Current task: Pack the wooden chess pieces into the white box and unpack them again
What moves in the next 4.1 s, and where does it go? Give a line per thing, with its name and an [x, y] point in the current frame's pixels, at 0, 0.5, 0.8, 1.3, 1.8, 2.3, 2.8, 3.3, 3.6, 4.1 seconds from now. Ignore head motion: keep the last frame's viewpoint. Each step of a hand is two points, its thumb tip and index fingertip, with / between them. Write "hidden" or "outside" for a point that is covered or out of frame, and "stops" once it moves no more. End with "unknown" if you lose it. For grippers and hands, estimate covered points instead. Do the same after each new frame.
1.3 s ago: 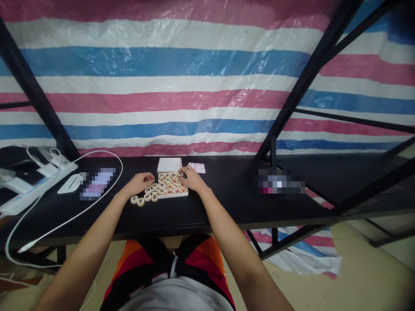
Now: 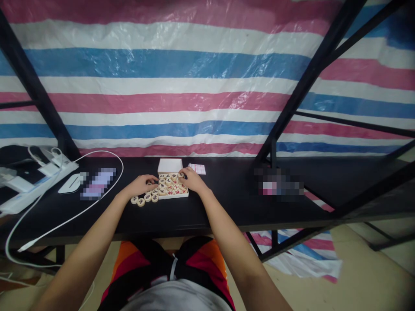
round wooden chess piece: [155, 185] [155, 184] [152, 184] [150, 182] [162, 179] [165, 178] [178, 179] stops
left hand: [158, 185]/[159, 182] [158, 185]/[159, 179] [150, 186]/[154, 184] [152, 184]/[152, 181] [162, 183]/[166, 176] [165, 183]/[165, 180] [152, 179]/[153, 179] [154, 182]/[154, 182] [155, 185]/[155, 184] [157, 187]/[157, 185]
right hand: [181, 178]/[178, 175] [181, 178]/[179, 175] [181, 178]/[178, 175] [180, 177]/[178, 173] [166, 182]/[163, 176] [166, 184]/[164, 181] [179, 182]/[179, 179] [175, 182]/[176, 179] [176, 180]/[176, 179] [179, 178]/[177, 178]

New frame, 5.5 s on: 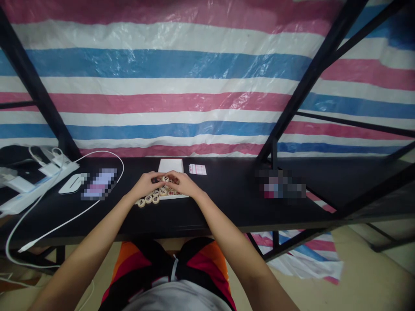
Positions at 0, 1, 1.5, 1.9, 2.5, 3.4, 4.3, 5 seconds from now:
round wooden chess piece: [166, 180] [182, 175] [180, 177] [180, 180] [180, 182] [181, 182] [182, 182] hidden
left hand: [165, 183]/[167, 175] [157, 180]/[158, 179] [156, 182]/[158, 182] [156, 182]/[158, 182] [156, 182]/[157, 183] [157, 183]/[158, 183] [157, 187]/[158, 185] [155, 189]/[155, 187]
right hand: [167, 184]/[164, 178] [183, 178]/[181, 174] [181, 181]/[181, 177] [180, 182]/[181, 179] [182, 183]/[181, 180] [182, 183]/[179, 179] [189, 168]/[189, 166] [183, 176]/[181, 176]

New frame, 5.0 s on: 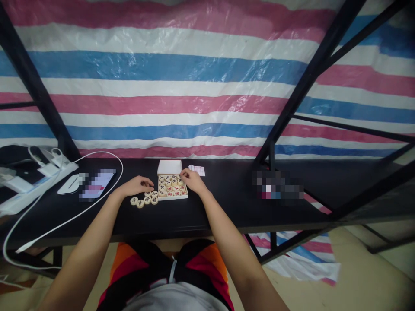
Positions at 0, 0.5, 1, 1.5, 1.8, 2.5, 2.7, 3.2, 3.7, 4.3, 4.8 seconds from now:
round wooden chess piece: [147, 194] [148, 191] [147, 183] [149, 180] [156, 180] [163, 179] [174, 178] [176, 181] [175, 185] [175, 183] hidden
left hand: [154, 190]/[154, 188] [152, 195]/[153, 190] [151, 187]/[153, 184] [151, 182]/[153, 179] [157, 182]/[158, 181] [165, 182]/[162, 180] [158, 178]/[157, 179] [155, 182]/[155, 183] [155, 182]/[155, 184] [152, 182]/[152, 183] [142, 200]/[143, 199]
right hand: [182, 177]/[180, 177] [183, 177]/[180, 177] [190, 174]/[182, 172] [190, 175]/[182, 171] [184, 177]/[178, 174] [166, 186]/[162, 181] [175, 182]/[172, 176] [177, 185]/[177, 181] [175, 187]/[173, 184] [175, 178]/[175, 179] [184, 177]/[182, 175]

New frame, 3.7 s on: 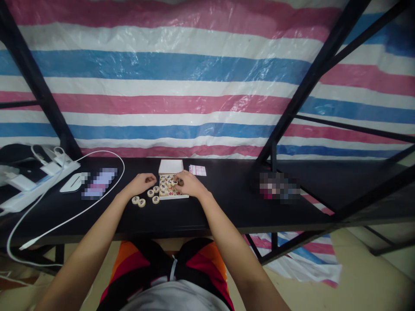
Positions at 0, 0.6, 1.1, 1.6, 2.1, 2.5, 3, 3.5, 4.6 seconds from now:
round wooden chess piece: [136, 200] [136, 200] [136, 200] [136, 200] [143, 196] [171, 187] [170, 190] hidden hidden
round wooden chess piece: [142, 202] [142, 202] [142, 202] [142, 202] [142, 202] [142, 202] [145, 201] [148, 200] [175, 183]
left hand: [157, 182]/[157, 183] [154, 181]/[154, 182] [143, 200]/[145, 199] [139, 203]/[144, 197] [147, 197]/[148, 195] [175, 192]/[177, 194] [161, 198]/[162, 193] [151, 202]/[152, 195] [174, 184]/[175, 181]
right hand: [176, 186]/[174, 183] [177, 178]/[176, 179] [186, 176]/[183, 175] [186, 176]/[183, 175] [186, 176]/[183, 175] [186, 176]/[183, 175] [181, 177]/[183, 176] stops

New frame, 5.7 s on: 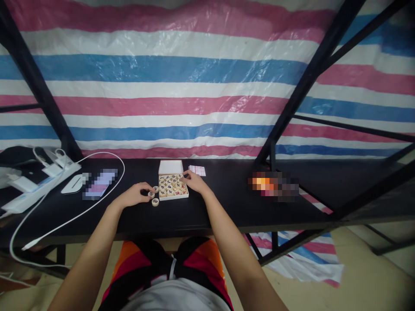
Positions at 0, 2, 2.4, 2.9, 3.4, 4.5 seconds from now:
round wooden chess piece: [151, 194] [176, 191] [177, 192] hidden hidden hidden
round wooden chess piece: [156, 189] [156, 189] [156, 189] [157, 187] [161, 179] [183, 187]
left hand: [153, 197]/[157, 193] [177, 195]/[179, 196] [155, 179]/[156, 179] [157, 190]/[158, 187] [164, 181]/[164, 179] [162, 177]/[161, 180]
right hand: [181, 179]/[182, 176] [181, 179]/[182, 176] [181, 179]/[183, 176] [181, 179]/[182, 176] [179, 175]/[180, 171] [183, 187]/[183, 186]

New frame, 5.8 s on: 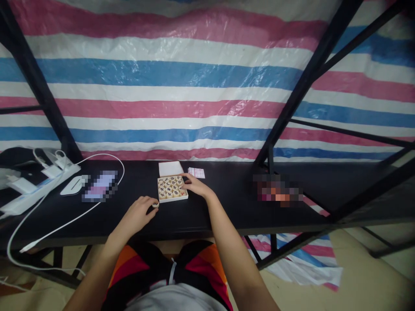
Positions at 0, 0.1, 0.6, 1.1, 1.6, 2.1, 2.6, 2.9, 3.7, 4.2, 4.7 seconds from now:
folded paper chessboard: [196, 173] [196, 173] [196, 173] [196, 173] [192, 180] [192, 183] [190, 175] [179, 178] [176, 184] stops
round wooden chess piece: [156, 205] [155, 205] [180, 188] [182, 188] hidden hidden hidden hidden hidden hidden hidden
left hand: [157, 208]/[159, 206] [156, 208]/[159, 206] [185, 193]/[184, 193] [169, 177]/[169, 175] [161, 179]/[162, 179] stops
right hand: [182, 188]/[178, 177] [182, 189]/[179, 178] [190, 178]/[190, 174] [191, 178]/[194, 172] [192, 178]/[198, 174] [199, 179]/[199, 174] [194, 171]/[195, 164] [180, 175]/[181, 168] [184, 178]/[180, 175] [192, 181]/[182, 176] [185, 181]/[180, 181]

